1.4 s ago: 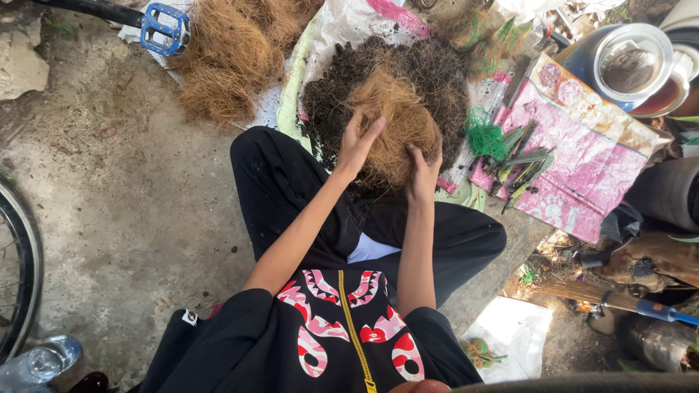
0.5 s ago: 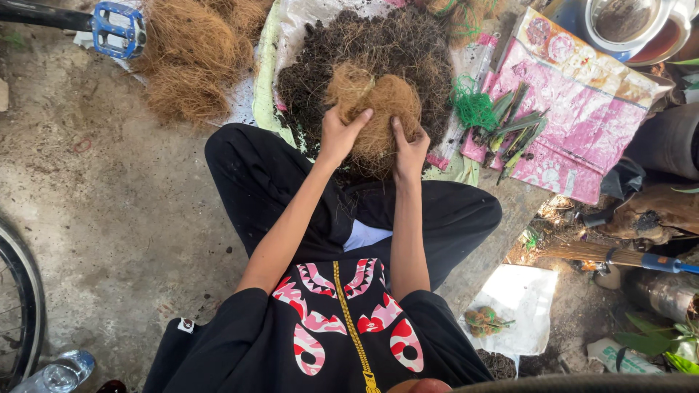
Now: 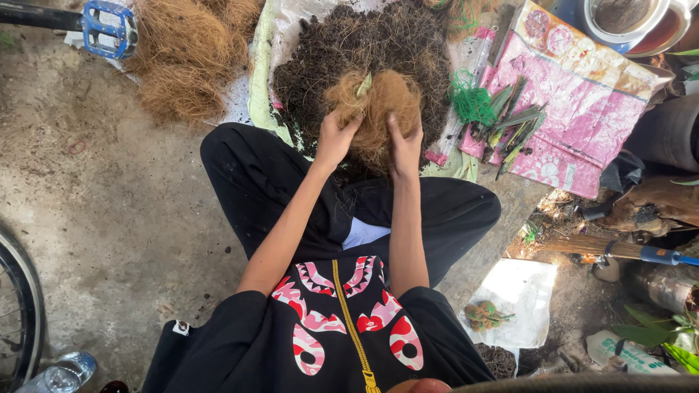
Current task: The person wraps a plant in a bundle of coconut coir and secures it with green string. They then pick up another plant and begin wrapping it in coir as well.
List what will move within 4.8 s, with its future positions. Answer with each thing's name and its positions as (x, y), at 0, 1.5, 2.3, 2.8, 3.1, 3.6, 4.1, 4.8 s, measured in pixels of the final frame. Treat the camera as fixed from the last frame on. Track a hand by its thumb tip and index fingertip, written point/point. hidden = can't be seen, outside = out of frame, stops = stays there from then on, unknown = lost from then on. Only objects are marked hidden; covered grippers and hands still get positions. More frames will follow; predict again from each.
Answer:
brown coconut coir bundle: (376, 112) (358, 103) (299, 78) (350, 96) (352, 107) (386, 125) (373, 114) (368, 117)
snake plant with soil root ball: (364, 87) hidden (354, 118) (410, 80) (387, 94) (403, 92) (405, 94) (353, 82)
left hand: (362, 117)/(358, 109) (355, 116)/(345, 107) (280, 95)/(289, 88) (335, 106)/(352, 106) (360, 116)/(366, 105) (370, 119)/(375, 111) (408, 152)/(383, 96) (357, 99)/(341, 96)
right hand: (390, 118)/(406, 100) (370, 112)/(385, 89) (336, 141)/(373, 113) (377, 105)/(418, 66) (363, 132)/(398, 83) (373, 159)/(428, 108) (399, 137)/(420, 116) (375, 149)/(404, 124)

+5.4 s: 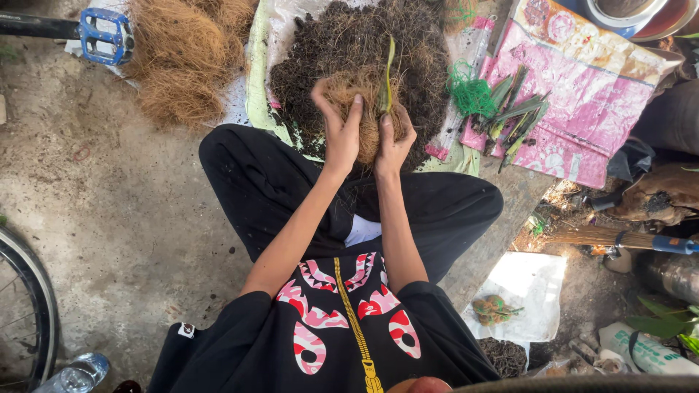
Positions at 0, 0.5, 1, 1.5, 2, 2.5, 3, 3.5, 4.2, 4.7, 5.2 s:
brown coconut coir bundle: (363, 109) (381, 139) (369, 121) (377, 136) (368, 130) (374, 140) (375, 135) (367, 124) (382, 145) (390, 145) (371, 137)
snake plant with soil root ball: (386, 100) (386, 108) (347, 85) (367, 94) (332, 89) (346, 110) (350, 121) (335, 102) (358, 108) (358, 120) (332, 103)
left hand: (356, 100)/(334, 80) (399, 154)/(389, 96) (373, 109)/(354, 84) (391, 131)/(391, 94) (353, 99)/(347, 89) (381, 127)/(379, 105) (384, 127)/(377, 99) (362, 125)/(351, 111) (393, 140)/(388, 111) (394, 134)/(396, 108) (361, 104)/(347, 95)
right hand: (389, 118)/(401, 109) (427, 121)/(416, 104) (387, 159)/(417, 115) (412, 129)/(398, 111) (380, 158)/(422, 118) (407, 127)/(385, 112) (400, 129)/(392, 117) (346, 168)/(372, 128) (416, 123)/(395, 108) (398, 145)/(403, 125) (408, 151)/(422, 112)

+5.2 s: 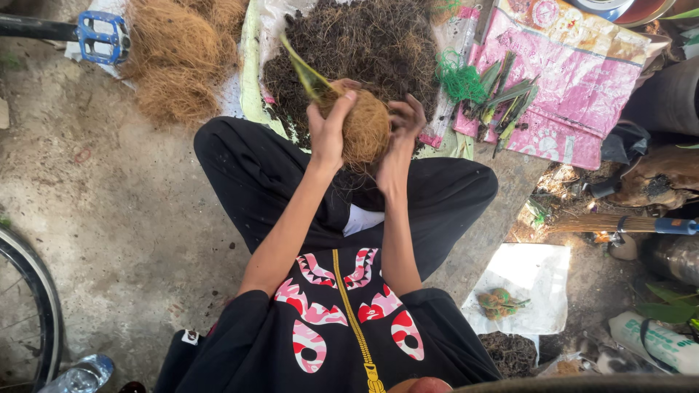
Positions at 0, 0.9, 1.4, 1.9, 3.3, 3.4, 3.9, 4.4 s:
brown coconut coir bundle: (360, 124) (357, 118) (368, 137) (371, 128) (365, 129) (371, 131) (335, 127) (316, 129)
snake plant with soil root ball: (321, 93) (326, 93) (345, 103) (345, 117) (328, 103) (336, 110) (293, 92) (271, 98)
left hand: (350, 92)/(337, 86) (348, 96)/(347, 90) (379, 126)/(379, 104) (371, 118)/(373, 100) (360, 112)/(362, 104) (368, 117)/(368, 106) (312, 98)/(326, 95) (290, 100)/(304, 92)
right hand: (396, 135)/(410, 98) (365, 141)/(376, 106) (397, 124)/(380, 115) (381, 136)/(387, 114) (363, 140)/(382, 114) (376, 126)/(375, 114) (397, 134)/(387, 118) (353, 175)/(334, 170)

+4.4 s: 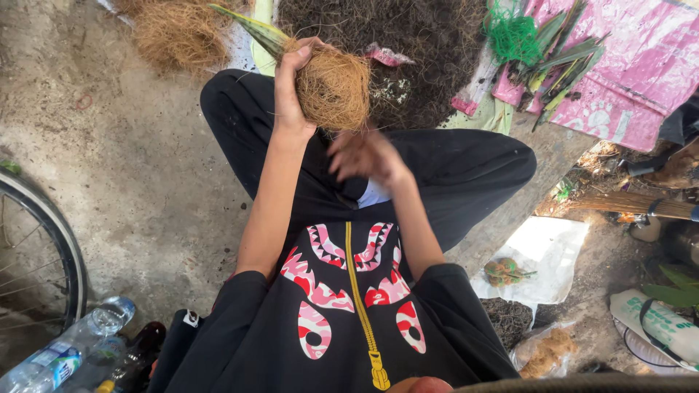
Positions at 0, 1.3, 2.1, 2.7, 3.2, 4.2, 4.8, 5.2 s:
brown coconut coir bundle: (331, 87) (384, 120) (382, 129) (379, 109) (374, 98) (396, 104) (382, 106) (386, 76)
snake plant with soil root ball: (278, 46) (376, 80) (372, 76) (354, 75) (343, 75) (407, 53) (366, 60) (366, 43)
left hand: (301, 50)/(318, 40) (399, 116)/(402, 95) (391, 107)/(390, 97) (397, 109)/(386, 77) (382, 86)/(369, 73) (414, 97)/(400, 70) (399, 96)/(393, 77) (396, 68)/(387, 57)
right hand: (369, 140)/(346, 133) (414, 99)/(383, 84) (420, 91)/(388, 77) (415, 93)/(403, 74) (383, 115)/(389, 81) (425, 92)/(388, 79) (413, 93)/(388, 75) (395, 91)/(407, 67)

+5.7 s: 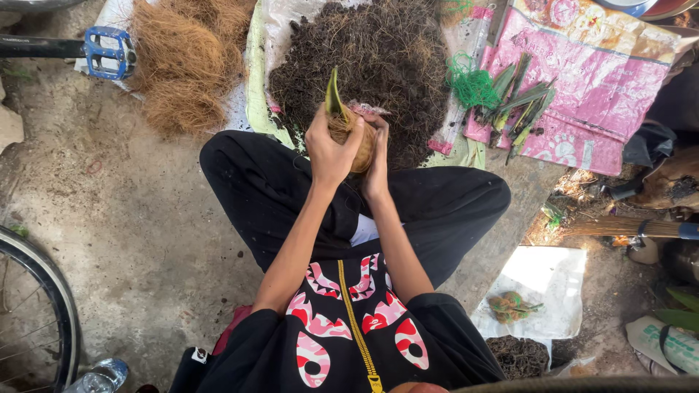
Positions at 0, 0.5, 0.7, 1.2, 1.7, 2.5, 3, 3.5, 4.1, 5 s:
brown coconut coir bundle: (352, 142) (359, 151) (348, 138) (362, 132) (358, 132) (358, 139) (357, 134) (355, 136) (367, 153) (358, 137)
snake plant with soil root ball: (335, 108) (359, 107) (326, 95) (355, 85) (316, 103) (316, 110) (303, 112) (314, 117) (350, 127) (352, 116)
left hand: (359, 119)/(345, 109) (370, 138)/(366, 114) (347, 114)/(340, 104) (372, 124)/(367, 107) (335, 110)/(334, 110) (345, 123)/(343, 116) (326, 116)/(332, 115) (348, 128)/(351, 122) (380, 148)/(378, 122) (371, 125)/(358, 115)
right hand: (380, 138)/(365, 124) (383, 129)/(354, 124) (371, 149)/(370, 123) (389, 120)/(357, 121) (381, 168)/(389, 130) (392, 138)/(383, 117) (400, 169)/(418, 139) (366, 156)/(365, 119) (396, 133)/(375, 116) (383, 128)/(364, 119)

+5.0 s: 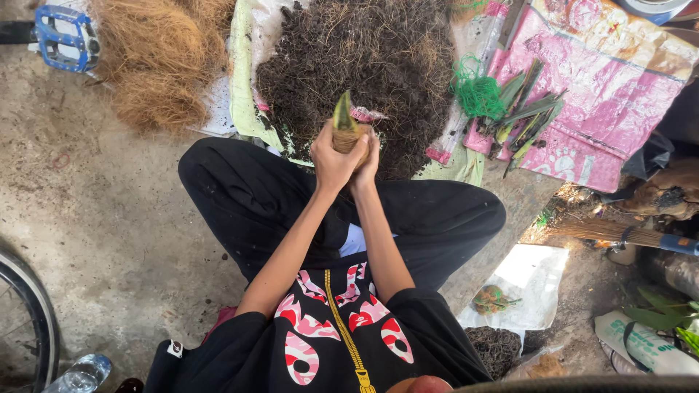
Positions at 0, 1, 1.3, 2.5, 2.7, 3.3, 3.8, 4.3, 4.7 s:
brown coconut coir bundle: (349, 144) (347, 124) (344, 135) stops
snake plant with soil root ball: (343, 120) (349, 100) stops
tangled green string: (478, 95) (478, 95) (474, 87) (444, 171) (446, 167) (462, 174) (478, 181) (516, 162) (521, 185)
left hand: (364, 135)/(350, 124) (344, 113)/(334, 107) (343, 122)/(318, 98) (414, 162)/(414, 144) (392, 161)/(391, 150) (338, 143)/(346, 136) (200, 112)/(213, 104) (86, 91)/(92, 75) (303, 124)/(315, 119)
right hand: (375, 132)/(355, 122) (343, 147)/(361, 113) (446, 101)/(462, 83) (457, 151)/(456, 130) (462, 141)/(466, 120) (468, 142)/(474, 125) (482, 142)/(486, 128) (522, 121)/(537, 107) (391, 145)/(394, 103)

